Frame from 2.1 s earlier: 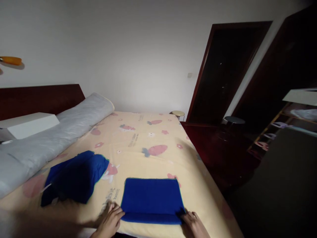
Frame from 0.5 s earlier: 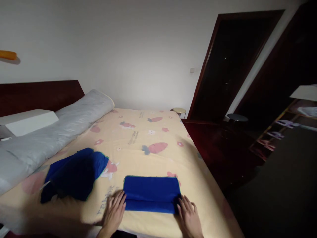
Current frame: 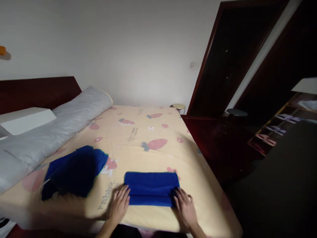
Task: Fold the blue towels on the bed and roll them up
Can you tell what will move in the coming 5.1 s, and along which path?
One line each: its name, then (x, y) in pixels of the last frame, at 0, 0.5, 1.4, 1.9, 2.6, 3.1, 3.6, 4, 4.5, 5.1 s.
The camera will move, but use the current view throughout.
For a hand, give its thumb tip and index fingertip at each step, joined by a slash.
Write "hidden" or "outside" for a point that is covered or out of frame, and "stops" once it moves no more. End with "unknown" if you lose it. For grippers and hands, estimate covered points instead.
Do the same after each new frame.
blue towel with green trim: (152, 189) (151, 189) (150, 190) (151, 189) (151, 189) (150, 195) (150, 192) stops
left hand: (129, 198)/(132, 189) (129, 197)/(131, 185) (131, 184)/(134, 176) (138, 182)/(140, 172) (127, 209)/(136, 198) (120, 206)/(128, 203) (122, 197)/(128, 193) (141, 199)/(143, 187) (140, 200)/(144, 189) (124, 193)/(126, 187)
right hand: (174, 199)/(172, 191) (170, 199)/(170, 189) (167, 188)/(166, 181) (167, 184)/(167, 177) (175, 210)/(169, 200) (181, 212)/(174, 207) (181, 204)/(177, 198) (162, 202)/(162, 190) (164, 204)/(162, 194) (176, 197)/(174, 193)

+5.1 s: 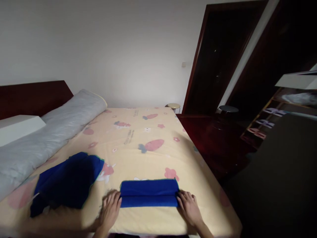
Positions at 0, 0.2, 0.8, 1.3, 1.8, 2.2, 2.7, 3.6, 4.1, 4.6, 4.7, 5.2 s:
blue towel with green trim: (149, 194) (149, 192) (149, 191) (149, 192) (149, 193) (149, 192) (149, 188) (149, 184) (150, 185) (147, 187) stops
left hand: (122, 198)/(124, 192) (141, 201)/(145, 195) (148, 200)/(151, 191) (143, 205)/(146, 192) (126, 213)/(131, 199) (121, 207)/(131, 196) (123, 194)/(129, 191) (133, 192)/(135, 179) (122, 195)/(132, 184) (117, 192)/(128, 185) (115, 195)/(126, 186) (137, 191)/(141, 179)
right hand: (175, 197)/(173, 193) (158, 199)/(156, 197) (155, 198)/(153, 191) (156, 203)/(154, 193) (179, 213)/(171, 201) (178, 204)/(171, 197) (177, 192)/(172, 189) (167, 191)/(165, 178) (174, 193)/(168, 184) (173, 188)/(168, 184) (172, 188)/(168, 182) (157, 191)/(153, 179)

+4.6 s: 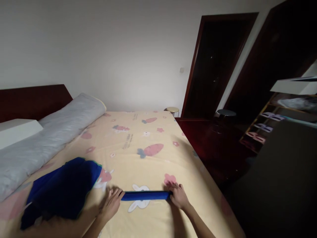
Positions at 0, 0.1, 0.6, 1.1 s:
left hand: (114, 201)/(126, 193) (112, 204)/(124, 195) (136, 200)/(140, 187) (123, 198)/(130, 187)
right hand: (173, 196)/(168, 192) (173, 196)/(168, 189) (157, 200)/(153, 186) (167, 199)/(164, 185)

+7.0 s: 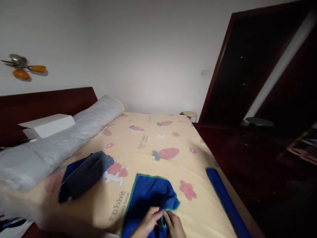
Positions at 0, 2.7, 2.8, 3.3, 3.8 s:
blue towel with green trim: (149, 200) (160, 204) (153, 201) (139, 184) (130, 180)
left hand: (164, 210)/(165, 213) (136, 177)/(137, 169) (144, 172)/(146, 168) (126, 131)/(125, 128) (125, 127)/(125, 128)

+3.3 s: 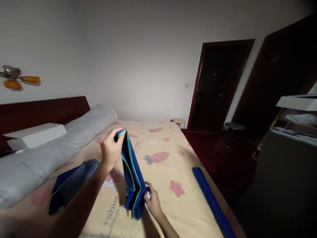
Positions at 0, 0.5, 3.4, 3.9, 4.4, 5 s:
blue towel with green trim: (133, 177) (127, 174) (151, 190) (151, 195) (152, 200) (151, 199)
left hand: (124, 133)/(123, 130) (123, 130)/(123, 131) (107, 205)/(105, 206) (102, 216)/(102, 217) unknown
right hand: (144, 192)/(144, 183) (132, 194)/(134, 183) (204, 222)/(205, 228) (215, 237)/outside (191, 217)/(191, 216) (184, 222)/(187, 211)

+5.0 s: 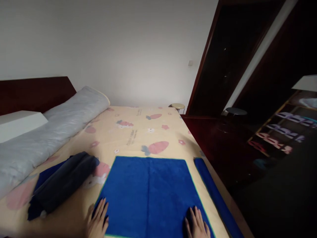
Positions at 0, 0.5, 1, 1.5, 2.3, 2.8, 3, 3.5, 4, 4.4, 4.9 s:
blue towel with green trim: (149, 194) (149, 195) (149, 191) (149, 185) (150, 183) (150, 185) (149, 191) (149, 193) (149, 193) (150, 195) (149, 196)
left hand: (108, 213)/(111, 199) (116, 199)/(115, 188) (133, 181)/(134, 172) (143, 169)/(145, 162) (141, 166)/(142, 159) (138, 169)/(139, 160) (133, 195)/(135, 183) (141, 203)/(143, 190) (103, 219)/(103, 203) (146, 213)/(149, 200) (108, 220)/(110, 204)
right hand: (184, 218)/(188, 205) (183, 205)/(185, 192) (167, 186)/(168, 177) (154, 172)/(153, 165) (159, 168)/(159, 162) (165, 172)/(167, 164) (164, 200)/(165, 187) (155, 207)/(156, 194) (192, 229)/(195, 212) (148, 215)/(147, 201) (187, 230)/(190, 213)

